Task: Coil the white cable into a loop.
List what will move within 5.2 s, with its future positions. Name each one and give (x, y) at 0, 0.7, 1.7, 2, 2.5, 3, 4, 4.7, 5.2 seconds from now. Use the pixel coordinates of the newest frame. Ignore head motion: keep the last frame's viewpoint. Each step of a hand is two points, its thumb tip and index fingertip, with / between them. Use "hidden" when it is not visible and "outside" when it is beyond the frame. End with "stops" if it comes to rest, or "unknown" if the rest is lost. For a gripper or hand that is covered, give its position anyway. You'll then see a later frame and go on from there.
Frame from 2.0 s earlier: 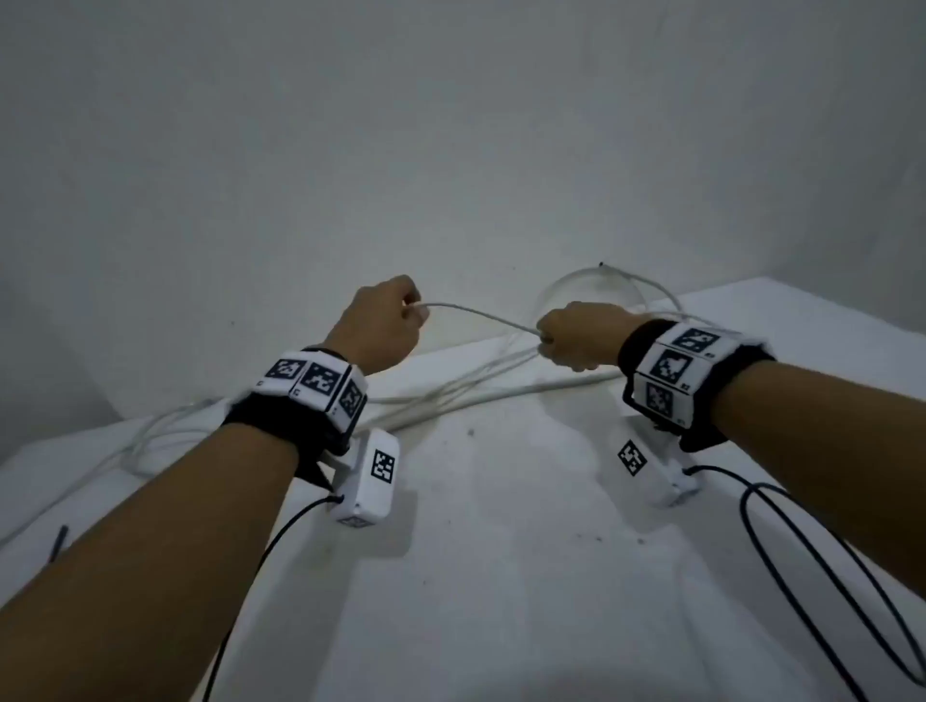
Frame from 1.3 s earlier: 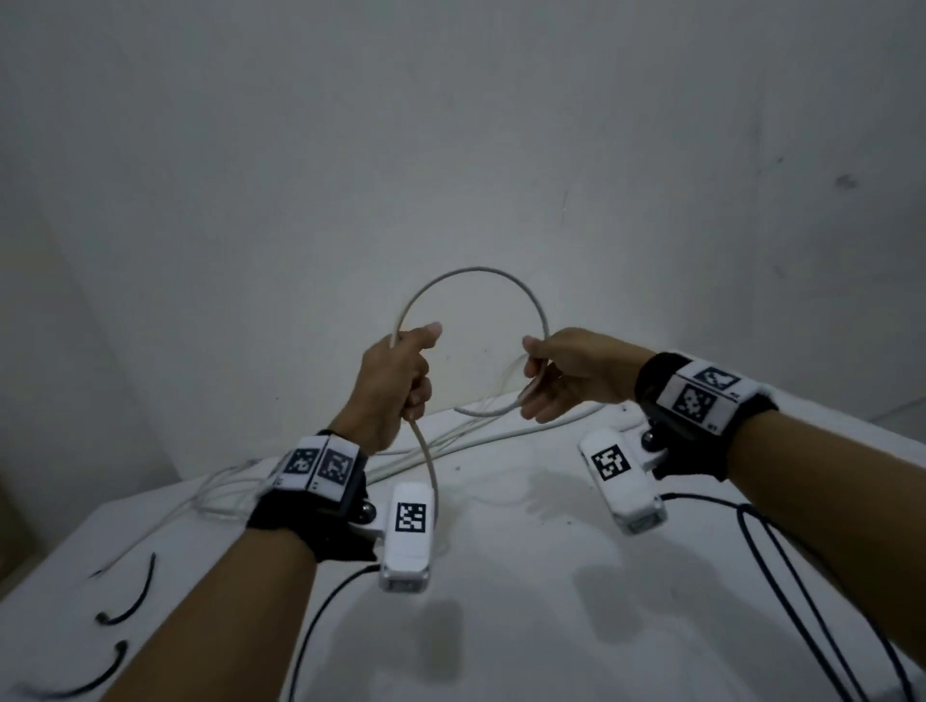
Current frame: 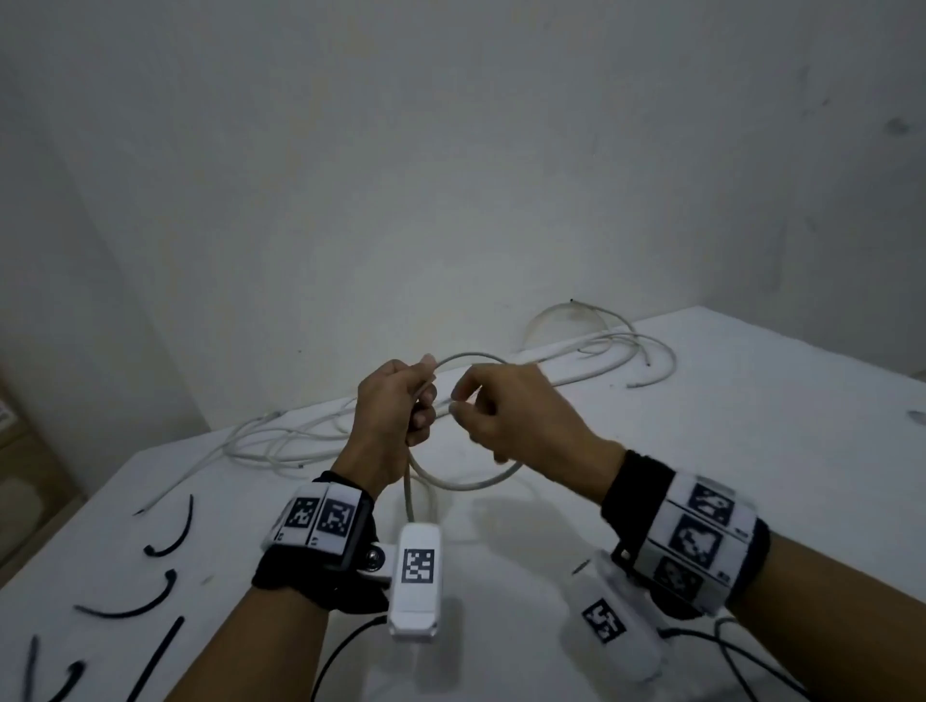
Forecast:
thin white cable: (466, 356) (518, 369) (510, 359) (483, 469) (505, 495) (504, 503) (492, 503) (465, 394) (480, 410)
left hand: (430, 357)/(412, 381) (461, 378)/(460, 399) (391, 352)/(412, 349) (408, 389)/(428, 388) (446, 386)/(465, 393) (443, 382)/(461, 373) (444, 376)/(461, 414) (337, 361)/(366, 382) (367, 375)/(395, 396)
right hand: (452, 398)/(456, 396) (496, 376)/(492, 386) (516, 414)/(516, 404) (541, 373)/(518, 364) (536, 370)/(504, 373) (522, 379)/(495, 381) (466, 372)/(475, 379) (476, 431)/(472, 446) (465, 423)/(463, 423)

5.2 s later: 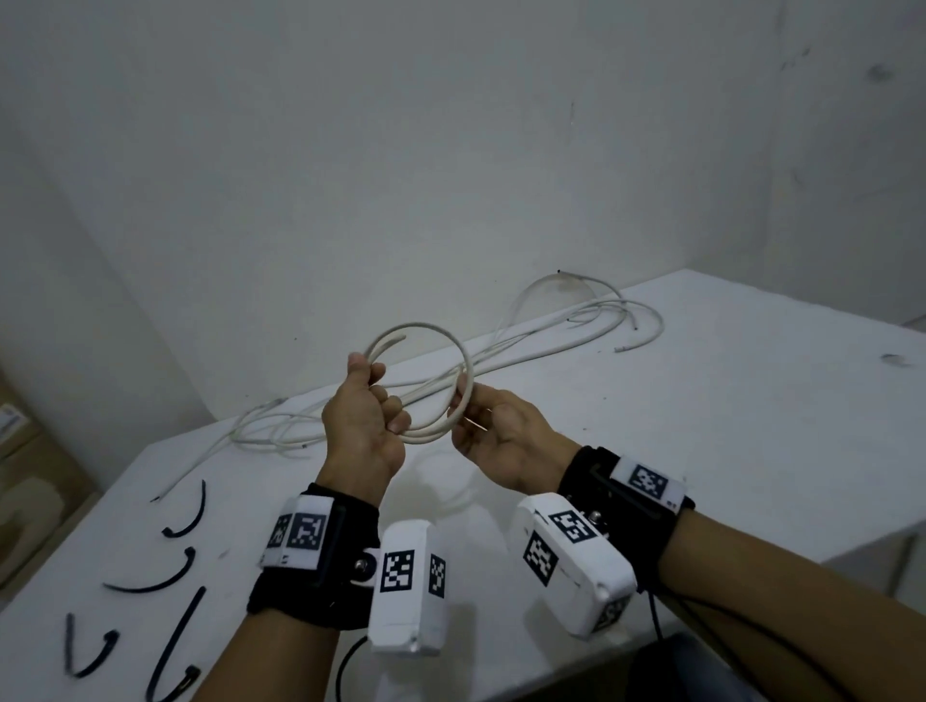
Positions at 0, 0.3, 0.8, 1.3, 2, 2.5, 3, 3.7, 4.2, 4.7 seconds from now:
thin white cable: (466, 376) (467, 384) (442, 443) (452, 386) (472, 387) (475, 389) (458, 478) (453, 510) (446, 488) (377, 516)
left hand: (356, 351)/(384, 368) (361, 358)/(385, 375) (376, 344)/(400, 364) (340, 360)/(370, 376) (378, 356)/(403, 375) (380, 354)/(407, 373) (412, 363)/(428, 387) (439, 377)/(443, 389) (403, 377)/(399, 395) (326, 403)/(306, 417)
right hand: (452, 390)/(449, 389) (483, 361)/(445, 391) (476, 383)/(467, 397) (481, 410)/(481, 416) (473, 404)/(481, 420) (478, 401)/(487, 399) (472, 387)/(490, 382) (439, 382)/(445, 394) (464, 367)/(455, 385) (392, 413)/(384, 400)

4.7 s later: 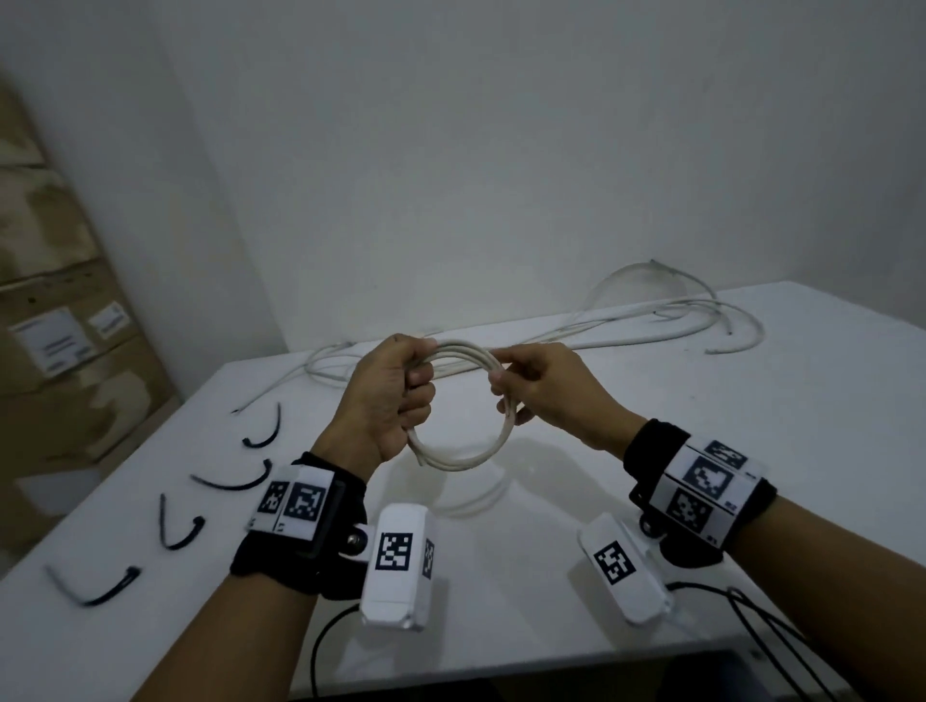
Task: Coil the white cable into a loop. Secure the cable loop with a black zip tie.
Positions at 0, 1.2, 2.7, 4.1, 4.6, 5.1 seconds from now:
thin white cable: (463, 463) (319, 414) (542, 455) (548, 398) stops
black zip tie: hidden (343, 458) (555, 321) (598, 349) (603, 356) (604, 359)
left hand: (430, 346)/(412, 355) (226, 364)/(204, 382) (539, 332)/(556, 331) (546, 324)/(573, 308) (549, 325)/(583, 310) (555, 330)/(577, 321)
right hand: (491, 368)/(481, 354) (371, 459)/(394, 468) (561, 371)/(544, 373) (596, 315)/(582, 297) (602, 322)/(585, 306) (606, 322)/(587, 315)

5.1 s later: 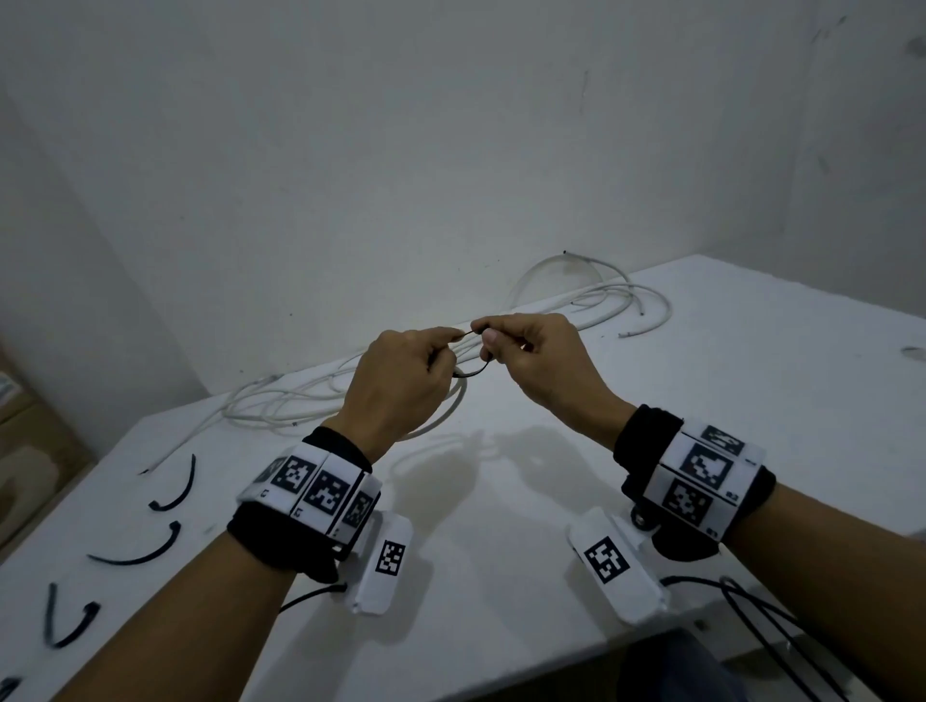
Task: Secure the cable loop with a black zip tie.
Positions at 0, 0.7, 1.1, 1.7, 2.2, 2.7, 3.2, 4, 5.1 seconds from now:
thin white cable: (446, 411) (465, 402) (475, 395) hidden hidden (456, 444) (468, 455) (474, 454) (521, 469)
black zip tie: (476, 371) (480, 354) (487, 335) (475, 340) (467, 341) (477, 330) (456, 318) (416, 294) (493, 384)
left hand: (439, 344)/(464, 331) (460, 344)/(473, 356) (499, 340)/(496, 327) (450, 348)/(460, 338) (446, 346)/(446, 345) (480, 352)/(466, 370) (463, 339)/(463, 363) (433, 327)/(443, 332) (501, 455)/(477, 419)
right hand: (487, 329)/(469, 325) (481, 339)/(474, 330) (486, 333)/(493, 339) (506, 326)/(522, 331) (499, 326)/(519, 337) (480, 265)/(501, 274) (500, 218)/(514, 220) (491, 365)/(483, 335) (533, 425)/(547, 398)

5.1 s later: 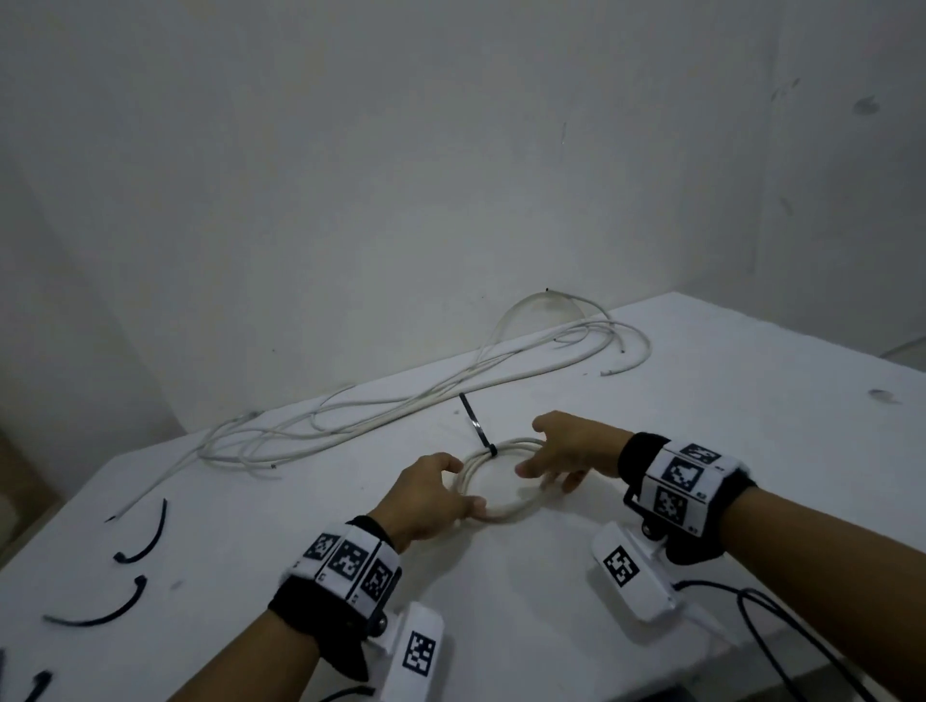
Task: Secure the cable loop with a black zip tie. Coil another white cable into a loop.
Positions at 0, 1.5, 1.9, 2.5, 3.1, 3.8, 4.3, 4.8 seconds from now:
thin white cable: (505, 514) (501, 511) (494, 511) (491, 481) stops
thick white cable: (456, 392) (456, 392) (456, 392) (456, 392) (460, 348) (429, 199) (450, 209) (435, 216)
left hand: (485, 503)/(460, 463) (471, 523)/(474, 500) (458, 510)/(467, 467) (421, 397)/(414, 391) (416, 391)/(403, 385) (298, 294)/(299, 311) (305, 287)/(306, 292) (267, 264)/(271, 262)
right hand: (517, 470)/(531, 441) (530, 501)/(529, 478) (529, 473)/(522, 450) (500, 376)/(500, 364) (515, 317)/(521, 320) (561, 190)/(560, 206) (583, 204)/(588, 228) (580, 212)/(586, 236)

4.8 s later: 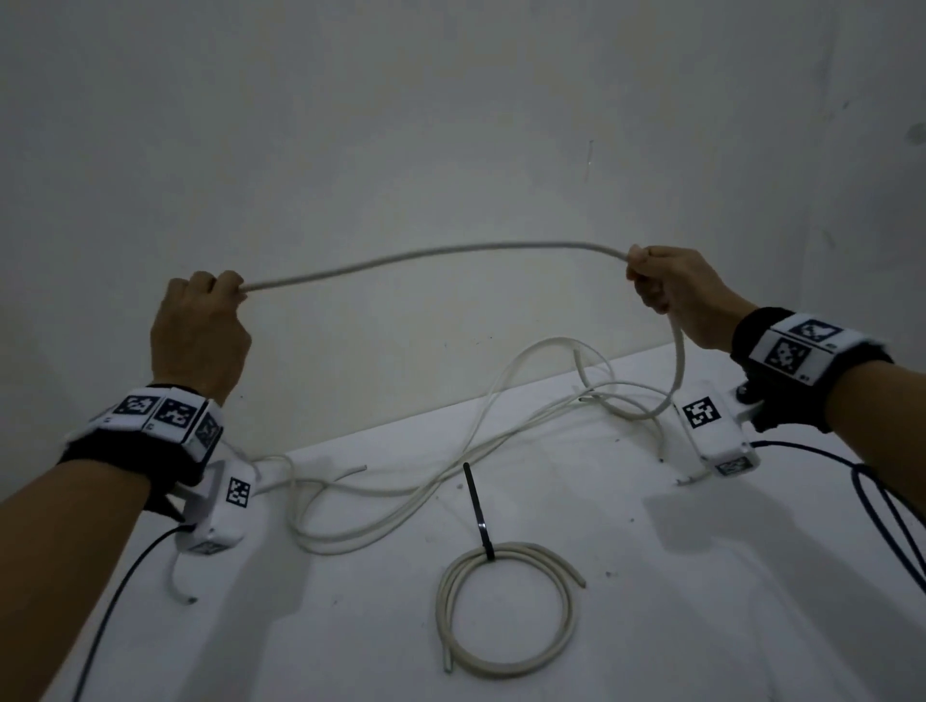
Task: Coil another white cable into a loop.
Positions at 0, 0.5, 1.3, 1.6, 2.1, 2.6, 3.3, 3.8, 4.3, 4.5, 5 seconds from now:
thick white cable: (441, 250) (489, 146) (558, 98) outside (448, 142) outside (524, 211) (565, 174) outside outside outside
left hand: (221, 303)/(229, 299) (324, 264)/(333, 270) (386, 249)/(410, 267) (436, 226)/(398, 249) (347, 227)/(332, 294) (466, 319)/(426, 396) (416, 195)/(416, 313) (296, 322)/(348, 386) (263, 86)/(336, 130) outside outside/(292, 126)
right hand: (625, 248)/(634, 279) (633, 178)/(638, 218) (690, 172)/(703, 190) (722, 113)/(724, 148) (507, 174)/(539, 19) (449, 402)/(502, 409) (545, 224)/(592, 292) (629, 244)/(637, 303) (549, 114)/(558, 199) (486, 27)/(504, 131) (451, 26)/(452, 97)

